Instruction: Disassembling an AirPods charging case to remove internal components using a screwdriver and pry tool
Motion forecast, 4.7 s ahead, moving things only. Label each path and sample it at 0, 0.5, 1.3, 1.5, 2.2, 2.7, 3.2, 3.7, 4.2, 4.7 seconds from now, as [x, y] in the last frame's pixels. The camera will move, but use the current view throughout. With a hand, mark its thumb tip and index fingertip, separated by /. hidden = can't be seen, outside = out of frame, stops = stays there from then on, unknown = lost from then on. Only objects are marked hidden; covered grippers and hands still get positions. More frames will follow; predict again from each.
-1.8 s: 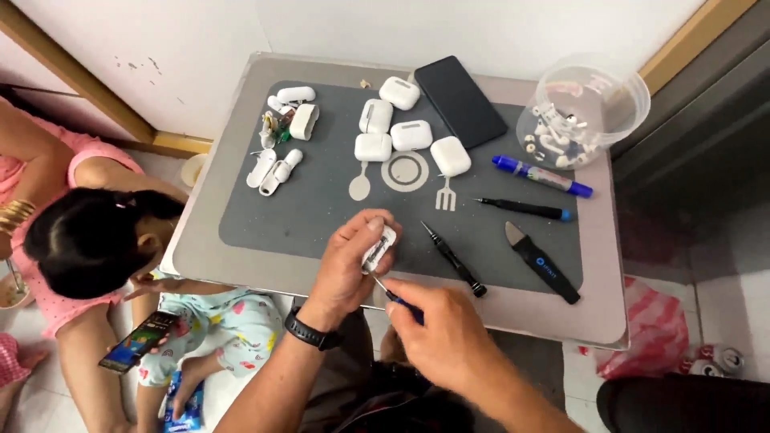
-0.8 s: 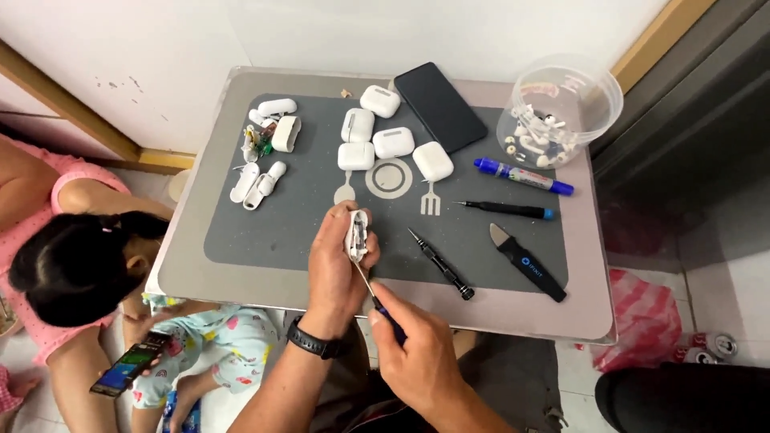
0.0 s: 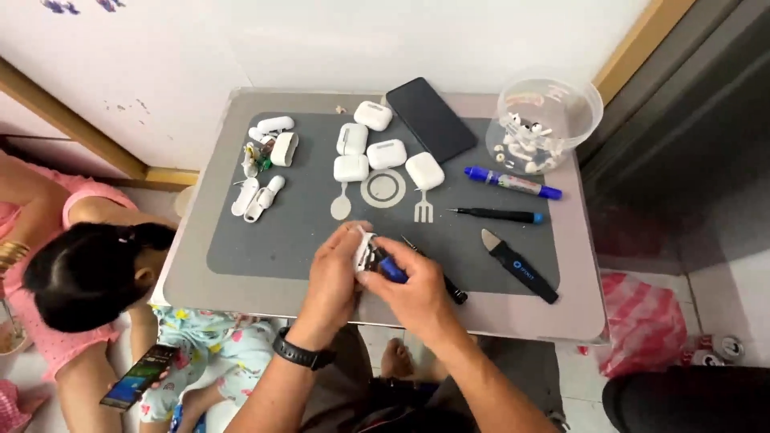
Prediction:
white charging case shell: [363, 251] [361, 248] [316, 233] [315, 240] [294, 213] [266, 201] stops
blue-handled screwdriver: [387, 265] [383, 253] [409, 248] [412, 249] [417, 252] [416, 248] [493, 240] [483, 221] [482, 209] [482, 209]
red circuit board: hidden hidden [378, 249] [381, 253] [384, 259] [381, 266] stops
left hand: [355, 228]/[369, 226] [353, 231]/[370, 230] [333, 230]/[316, 206] [326, 252]/[315, 210] [295, 222]/[291, 199] [387, 281]/[386, 249] [387, 277]/[382, 260] [382, 277]/[387, 256] [375, 275]/[380, 253] [375, 276]/[376, 253]
right hand: [361, 278]/[374, 243] [365, 270]/[371, 243] [393, 249]/[387, 240] [398, 251]/[389, 242] [404, 257]/[392, 245] [404, 254]/[395, 242] [481, 243]/[498, 203] [476, 227]/[477, 211] [517, 278]/[524, 261] [514, 262]/[517, 246]

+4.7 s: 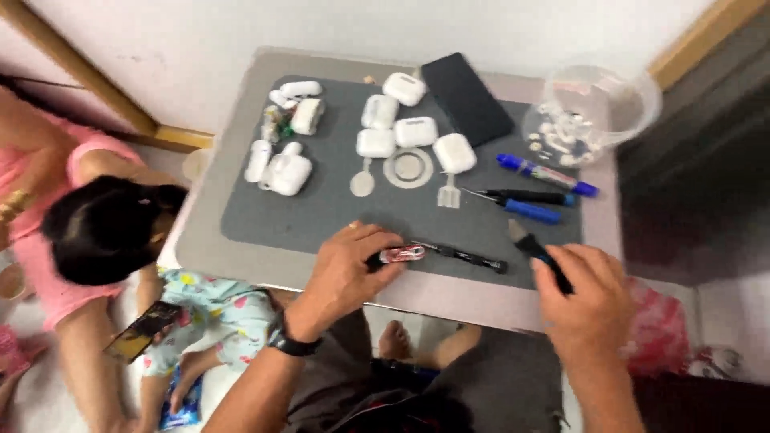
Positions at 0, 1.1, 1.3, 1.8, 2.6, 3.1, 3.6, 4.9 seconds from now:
black precision screwdriver: [461, 255] [497, 252] [485, 242] [464, 264] [434, 271] [440, 267] [462, 269] [472, 257]
right hand: [544, 266]/[550, 250] [506, 259]/[498, 242] [486, 247]/[480, 215] [459, 260]/[465, 238] [426, 269]/[428, 245] [434, 264]/[434, 240] [462, 266]/[466, 243] [460, 250]/[474, 245]

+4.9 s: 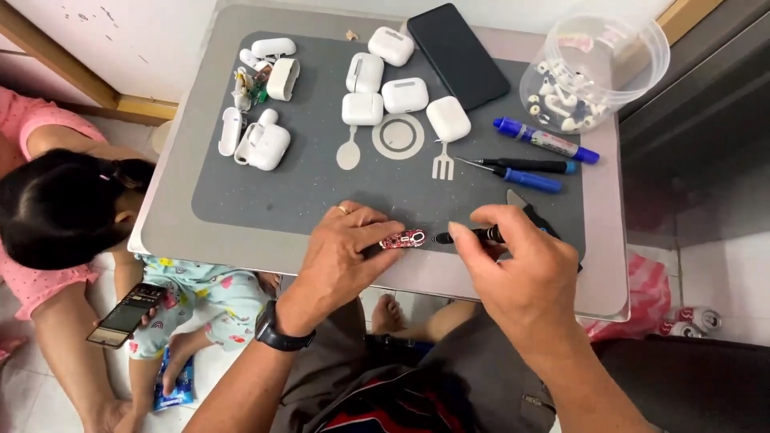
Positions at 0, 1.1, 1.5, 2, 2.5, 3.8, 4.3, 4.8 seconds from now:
black precision screwdriver: [476, 236] [471, 234] [471, 235] [470, 236] [469, 237] [465, 241] [455, 229] [449, 230]
right hand: [463, 229]/[479, 223] [459, 231]/[454, 209] [457, 233]/[451, 213] [456, 232]/[450, 213] [454, 233]/[447, 214] [451, 238]/[442, 216] [432, 224]/[432, 209] [433, 231]/[430, 210]

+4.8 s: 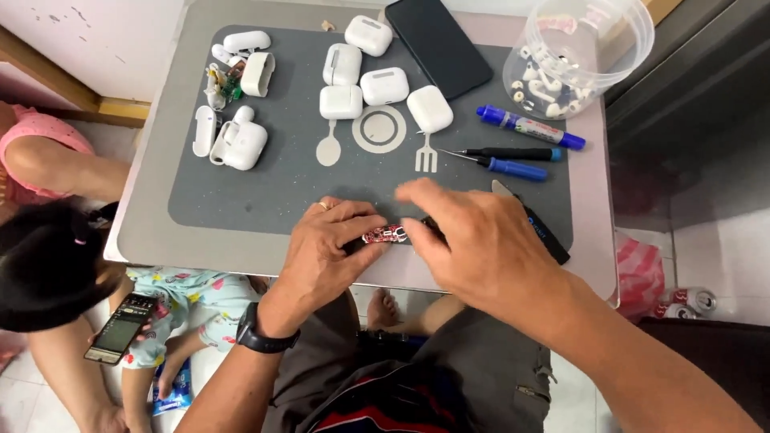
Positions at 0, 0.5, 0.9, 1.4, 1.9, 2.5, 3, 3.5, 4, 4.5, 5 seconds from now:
black precision screwdriver: [430, 225] [416, 225] hidden hidden hidden [433, 228] [432, 231] [429, 235] [429, 238] [447, 235] [458, 234]
left hand: [383, 250]/[386, 224] [381, 248]/[384, 222] [381, 250]/[384, 224] [379, 251]/[384, 224] [380, 252]/[384, 225] [378, 251]/[385, 224] [377, 253]/[384, 224] [378, 253]/[384, 225] [379, 253]/[386, 223] [386, 256]/[388, 217] [400, 247]/[402, 233]
right hand: [414, 226]/[409, 205] [408, 228]/[385, 176] [409, 224]/[391, 186] [414, 224]/[397, 186] [414, 234]/[393, 189] [424, 233]/[403, 184] [427, 234]/[400, 184] [431, 243]/[405, 182] [434, 248]/[408, 187] [446, 244]/[427, 189] [458, 244]/[451, 182]

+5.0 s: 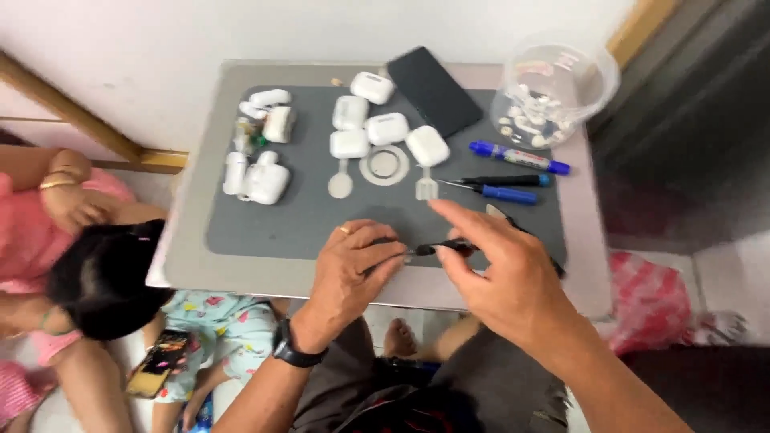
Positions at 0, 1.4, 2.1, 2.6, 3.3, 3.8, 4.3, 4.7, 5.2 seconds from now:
black precision screwdriver: [448, 247] [430, 267] [427, 265] [429, 265] [425, 264] [467, 232] [441, 240] [417, 228] [417, 228]
red circuit board: hidden [389, 255] [389, 254] [388, 254] [389, 256] [390, 253] [392, 228] [407, 246] [403, 241]
white plastic inner frame: hidden hidden hidden hidden hidden hidden [397, 234] [399, 256] [400, 253]
left hand: [402, 264]/[404, 251] [378, 271]/[378, 247] [380, 270]/[377, 248] [379, 271]/[378, 249] [379, 270]/[379, 248] [386, 269]/[389, 241] [381, 246]/[381, 225] [395, 259]/[399, 236] [392, 252]/[399, 239]
right hand: [450, 256]/[438, 202] [425, 259]/[412, 231] [421, 255]/[406, 227] [423, 255]/[407, 228] [418, 253]/[400, 226] [473, 246]/[480, 219] [436, 255]/[444, 238] [407, 253]/[408, 229] [411, 252]/[405, 232]

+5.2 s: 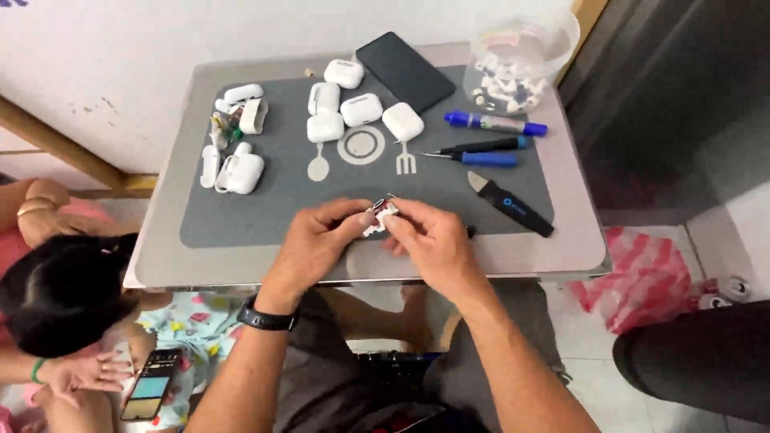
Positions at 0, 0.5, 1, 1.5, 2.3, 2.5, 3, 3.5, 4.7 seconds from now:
red circuit board: [378, 207] [361, 194] [335, 205] [355, 244] [292, 213] [229, 206] [211, 195] stops
left hand: [369, 221]/[376, 210] [347, 189]/[355, 184] [325, 192]/[337, 194] [360, 253]/[361, 223] [291, 225]/[294, 203] [237, 218]/[231, 199] [364, 244]/[361, 203] [355, 236]/[360, 211] [362, 233]/[362, 202]
right hand: [388, 220]/[382, 204] [394, 224]/[390, 201] [396, 235]/[389, 205] [402, 233]/[394, 204] [405, 233]/[395, 212] [403, 237]/[393, 214] [394, 233]/[384, 216] [387, 249]/[378, 217] [398, 219]/[387, 204]

